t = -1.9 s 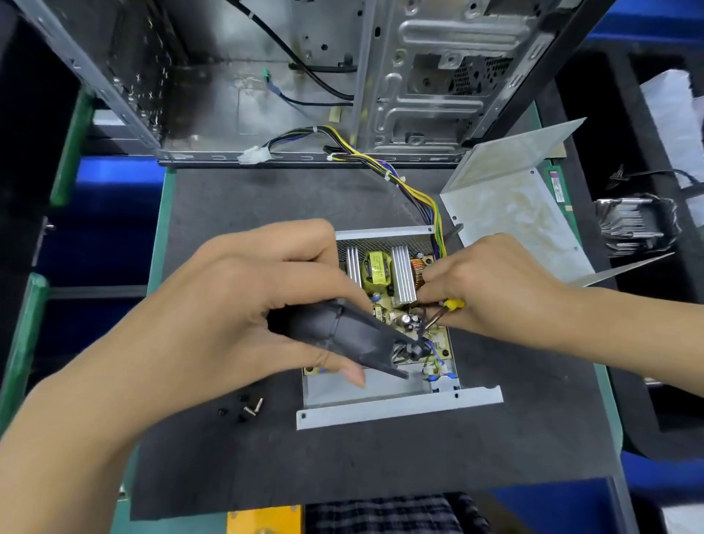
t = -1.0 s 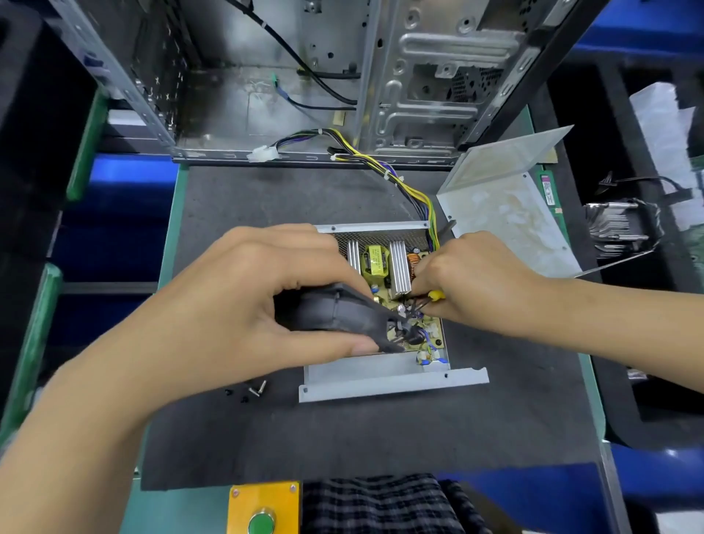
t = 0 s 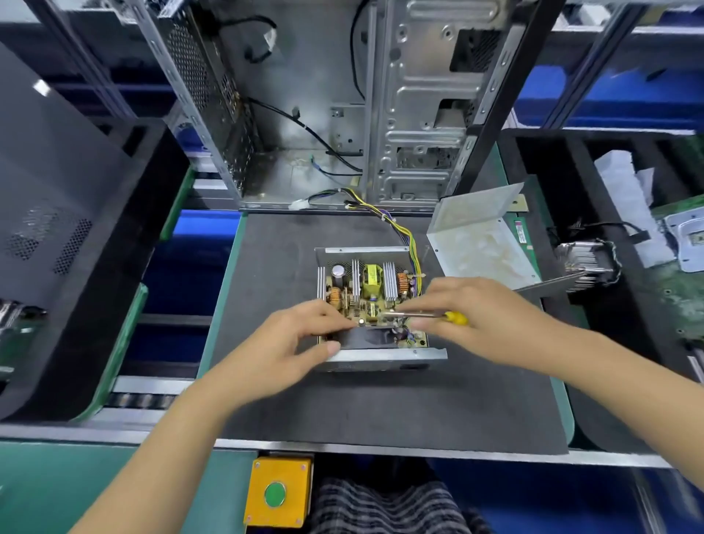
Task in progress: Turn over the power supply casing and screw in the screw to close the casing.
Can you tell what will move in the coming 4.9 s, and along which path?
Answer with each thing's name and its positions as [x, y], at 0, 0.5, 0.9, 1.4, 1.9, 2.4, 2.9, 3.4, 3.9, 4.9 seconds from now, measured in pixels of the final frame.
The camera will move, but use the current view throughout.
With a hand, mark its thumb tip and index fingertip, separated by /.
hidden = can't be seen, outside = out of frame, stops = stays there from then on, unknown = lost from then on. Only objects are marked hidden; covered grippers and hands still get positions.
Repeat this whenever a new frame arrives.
yellow and black screwdriver: [454, 317] [419, 346] [439, 279] [438, 227] [459, 210] [418, 208] [410, 211] [391, 215] [405, 190] [420, 229]
silver power supply casing: [374, 308] [371, 308] [373, 317] [388, 290] [384, 289] [384, 289] [384, 289] [384, 289] [384, 289] [388, 279]
left hand: [339, 340]/[358, 326] [335, 367]/[320, 332] [327, 308]/[323, 318] [336, 253]/[343, 279] [270, 360]/[261, 346] [268, 349]/[271, 348] [272, 346]/[273, 348] [271, 343]/[276, 339] [296, 263]/[296, 262] [323, 227]/[358, 259]
right hand: [409, 323]/[389, 312] [394, 365]/[384, 313] [393, 308]/[390, 301] [395, 255]/[431, 261] [410, 230]/[418, 229] [374, 218]/[392, 221] [366, 220]/[367, 217] [347, 221]/[353, 227] [351, 214]/[345, 208] [399, 212]/[417, 218]

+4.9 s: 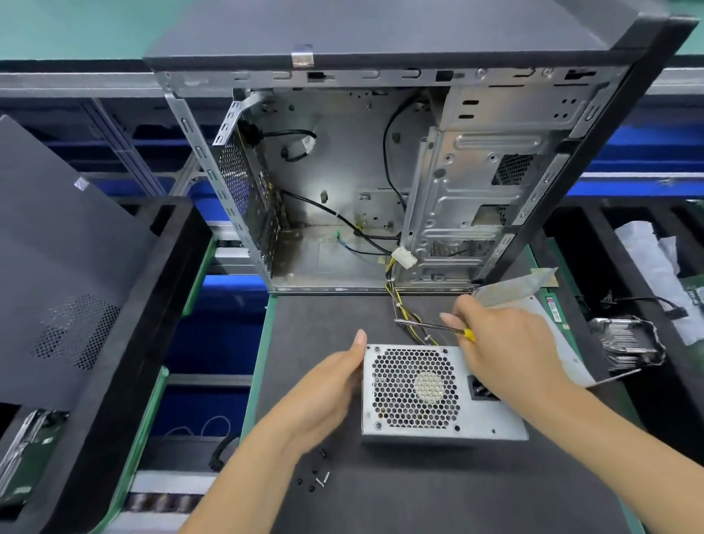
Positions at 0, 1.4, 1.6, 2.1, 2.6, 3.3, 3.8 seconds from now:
yellow and black screwdriver: [468, 334] [453, 327] [455, 328] [436, 330] [418, 341] [396, 348] [381, 367]
left hand: [369, 335]/[402, 362] [366, 347]/[397, 352] [366, 347]/[397, 351] [367, 344]/[398, 346] [367, 342]/[400, 350] [372, 341]/[397, 344] [371, 341]/[400, 349]
right hand: [445, 316]/[462, 321] [412, 321]/[430, 336] [414, 322]/[432, 336] [392, 329]/[383, 330] [371, 341]/[368, 332] [397, 339]/[369, 333] [408, 348]/[391, 349]

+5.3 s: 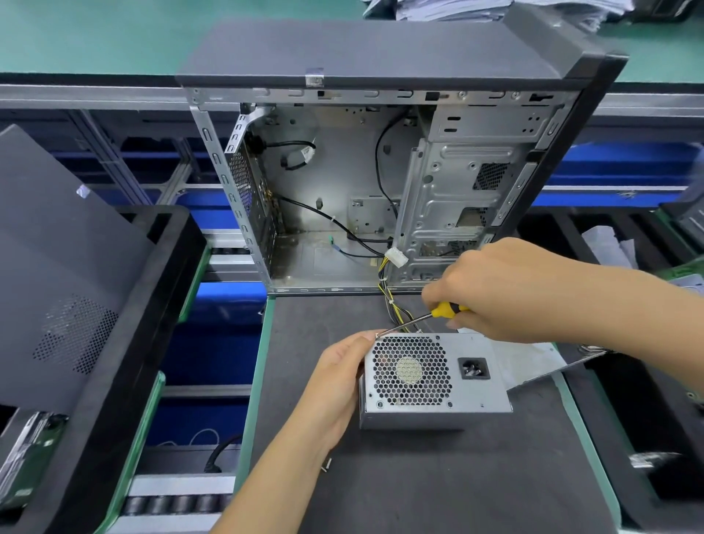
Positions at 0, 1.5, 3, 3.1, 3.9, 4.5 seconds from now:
yellow and black screwdriver: [443, 310] [399, 298] hidden [389, 292] [381, 292] [392, 299]
right hand: [441, 313]/[433, 307] [383, 265]/[399, 255] unknown

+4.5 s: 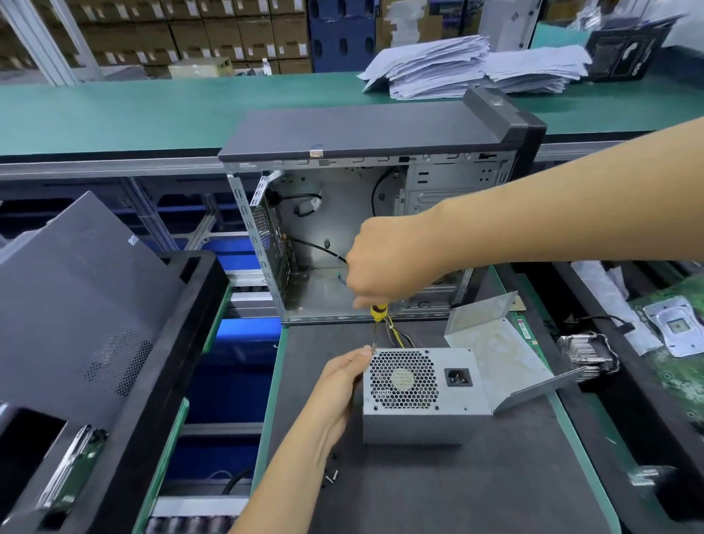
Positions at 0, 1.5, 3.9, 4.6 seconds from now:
yellow and black screwdriver: [378, 313] [374, 328] [387, 305] [389, 306]
left hand: [371, 352]/[389, 358] [372, 351]/[392, 359] [372, 346]/[380, 339] [372, 348]/[387, 357]
right hand: [355, 288]/[385, 266] [385, 299]/[383, 282] [405, 306]/[401, 292] [410, 301]/[406, 286]

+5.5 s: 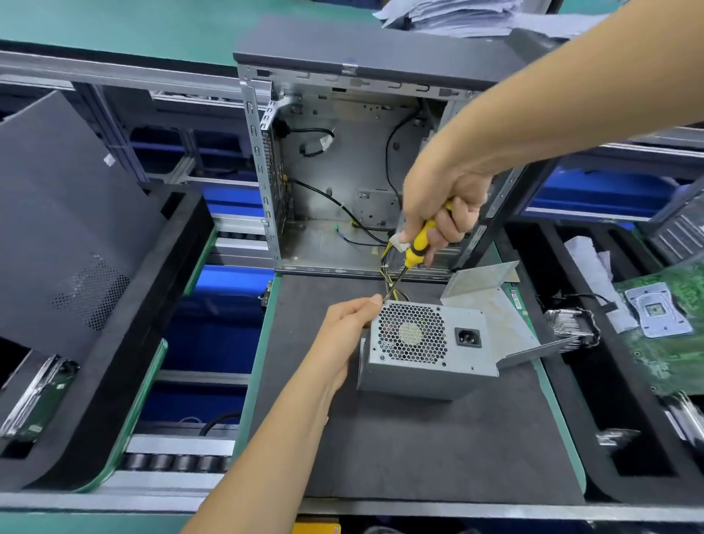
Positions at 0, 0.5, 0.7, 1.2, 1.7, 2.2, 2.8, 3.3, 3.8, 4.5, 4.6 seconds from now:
yellow and black screwdriver: [416, 254] [408, 265] [405, 261] [411, 269] [417, 277] [383, 308] [435, 261] [469, 237] [469, 259] [457, 286] [453, 291]
small silver screw: [328, 420] [328, 420] [328, 420] [328, 420] [328, 420] [331, 420] [372, 283] [453, 252] [447, 273] [440, 297] [438, 299]
left hand: [384, 298]/[399, 313] [382, 294]/[397, 306] [382, 295]/[399, 306] [379, 305]/[392, 315] [380, 308]/[396, 320] [326, 416]/[323, 404] [373, 295]/[364, 295] [443, 253]/[456, 252] [427, 274]/[424, 311] [433, 304]/[434, 326] [434, 304]/[433, 327]
right hand: [409, 247]/[432, 263] [410, 263]/[435, 279] [423, 274]/[440, 259] unknown

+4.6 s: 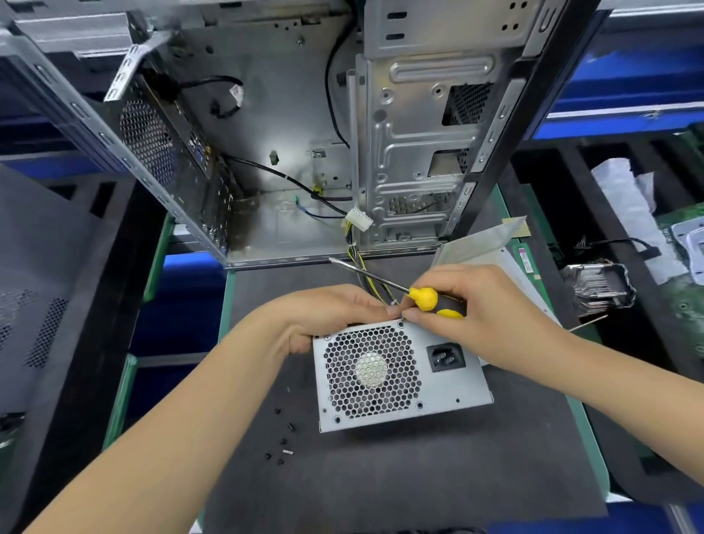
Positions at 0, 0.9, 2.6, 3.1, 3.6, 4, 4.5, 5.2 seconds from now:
yellow and black screwdriver: [424, 297] [408, 323] [477, 296] [446, 300] [414, 303] [423, 302] [414, 283] [447, 282]
right hand: [403, 313]/[403, 312] [419, 339]/[414, 328] [459, 305]/[480, 286] unknown

